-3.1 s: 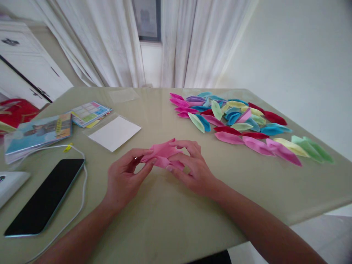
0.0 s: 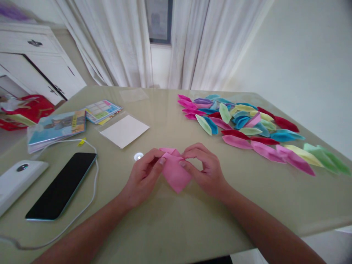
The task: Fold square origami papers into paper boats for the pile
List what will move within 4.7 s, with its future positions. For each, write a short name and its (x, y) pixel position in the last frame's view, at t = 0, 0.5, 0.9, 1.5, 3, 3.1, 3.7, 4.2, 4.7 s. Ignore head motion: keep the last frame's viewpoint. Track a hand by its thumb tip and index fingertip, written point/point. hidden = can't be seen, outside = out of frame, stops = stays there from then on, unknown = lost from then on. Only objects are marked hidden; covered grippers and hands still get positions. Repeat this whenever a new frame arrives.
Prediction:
pink origami paper: (175, 169) (179, 165) (176, 163) (178, 172) (175, 180) (176, 179) (180, 184) (185, 160) (184, 160)
left hand: (165, 159)/(172, 157) (170, 167)/(170, 157) (168, 163)/(169, 157) (172, 168)/(175, 159) (169, 160)/(170, 155) (171, 162)/(172, 157) (176, 166)/(176, 169) (176, 183)/(176, 152) (171, 173)/(173, 160)
right hand: (181, 161)/(180, 161) (180, 165)/(179, 158) (181, 164)/(177, 159) (179, 165)/(173, 164) (177, 162)/(178, 161) (178, 160)/(179, 159) (177, 160)/(175, 164) (195, 139)/(192, 141) (192, 141)/(191, 142)

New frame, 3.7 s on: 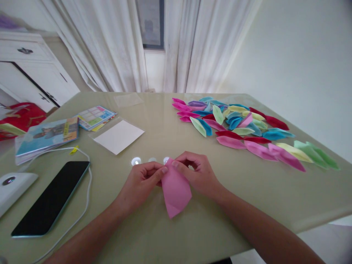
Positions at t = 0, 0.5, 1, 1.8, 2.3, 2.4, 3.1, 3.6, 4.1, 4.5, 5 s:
pink origami paper: (175, 188) (181, 163) (179, 163) (174, 174) (171, 180) (171, 181) (174, 182) (173, 186) (169, 187) (169, 190) (172, 184)
left hand: (171, 170)/(172, 173) (172, 187)/(171, 155) (166, 177)/(168, 164) (158, 158)/(158, 165) (158, 157)/(158, 161) (157, 156)/(158, 162) (162, 162)/(160, 158) (168, 172)/(164, 161) (168, 175)/(169, 158) (170, 177)/(171, 161) (162, 166)/(164, 160)
right hand: (172, 163)/(171, 167) (189, 142)/(187, 144) (186, 143)/(187, 144) (179, 159)/(177, 160) (179, 163)/(176, 159) (178, 163)/(175, 159) (176, 165)/(170, 159) (175, 166)/(169, 167) (175, 168)/(169, 170) (172, 171)/(167, 171) (173, 163)/(172, 158)

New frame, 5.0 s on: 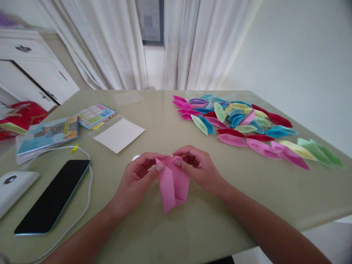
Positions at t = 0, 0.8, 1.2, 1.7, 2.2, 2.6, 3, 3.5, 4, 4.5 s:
pink origami paper: (173, 183) (174, 187) (171, 192) (170, 187) (174, 187) (175, 185) (173, 179) (181, 191) (179, 190) (177, 190)
left hand: (163, 165)/(165, 158) (164, 166)/(165, 166) (163, 164)/(165, 163) (159, 159)/(165, 160) (165, 168)/(170, 163) (168, 171)/(172, 162) (164, 164)/(167, 162) (170, 172)/(176, 167) (171, 173)/(176, 168) (170, 171)/(170, 162)
right hand: (174, 162)/(173, 156) (170, 164)/(170, 165) (170, 168)/(169, 168) (171, 169)/(174, 170) (172, 167)/(176, 164) (173, 164)/(181, 160) (177, 158)/(180, 159) (176, 162)/(180, 159) (174, 162)/(178, 162) (172, 167)/(173, 165)

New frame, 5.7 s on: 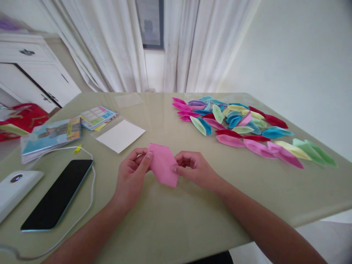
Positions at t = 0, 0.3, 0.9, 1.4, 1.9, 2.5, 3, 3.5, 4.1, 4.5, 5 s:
pink origami paper: (163, 164) (167, 155) (169, 155) (171, 164) (172, 155) (172, 156) (173, 160) (170, 158) (169, 149) stops
left hand: (154, 153)/(153, 152) (154, 152)/(152, 152) (158, 153)/(157, 157) (174, 175)/(171, 177) (173, 172)/(169, 174) (168, 164)/(167, 174) (164, 160)/(165, 173) (161, 159)/(161, 155) (155, 156)/(153, 148) (154, 156)/(154, 151) (156, 156)/(155, 155)
right hand: (171, 168)/(171, 166) (179, 155)/(178, 148) (178, 151)/(183, 161) (183, 150)/(187, 165) (181, 150)/(188, 167) (187, 145)/(192, 164) (184, 148)/(193, 162) (182, 148)/(192, 161) (184, 146)/(186, 147) (185, 147)/(183, 152) (183, 150)/(181, 154)

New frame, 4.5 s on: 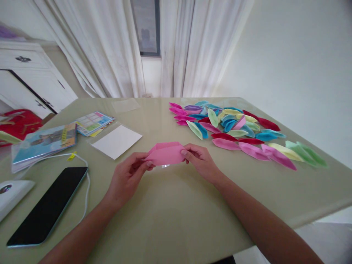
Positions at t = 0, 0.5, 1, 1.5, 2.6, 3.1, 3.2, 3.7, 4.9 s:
left hand: (151, 161)/(151, 156) (153, 161)/(152, 160) (152, 160)/(154, 164) (157, 169)/(158, 163) (151, 165)/(155, 164) (152, 166)/(156, 167) (152, 165)/(154, 169) stops
right hand: (181, 151)/(180, 156) (179, 154)/(177, 158) (176, 158)/(172, 161) (175, 160)/(177, 164) (176, 165)/(173, 160) (175, 162)/(174, 164) (175, 160)/(175, 163) (174, 164)/(173, 161) (178, 157)/(178, 162)

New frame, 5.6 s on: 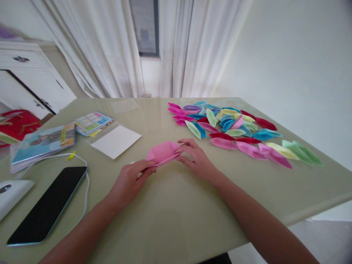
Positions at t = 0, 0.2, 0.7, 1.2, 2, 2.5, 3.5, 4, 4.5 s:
pink origami paper: (163, 154) (167, 155) (176, 182) (163, 162) (161, 166) (164, 165) (164, 166) (164, 163) (163, 160)
left hand: (155, 168)/(158, 165) (157, 173)/(166, 165) (157, 171)/(163, 157) (150, 163)/(153, 161) (155, 167)/(158, 169) (156, 170)/(157, 171) (155, 169)/(157, 164) (152, 167)/(157, 165) (153, 167)/(156, 168)
right hand: (176, 158)/(174, 155) (176, 159)/(173, 159) (173, 174)/(168, 176) (176, 174)/(168, 168) (173, 165)/(168, 167) (173, 159)/(174, 168) (174, 165)/(175, 164) (176, 166)/(169, 162) (174, 161)/(171, 163)

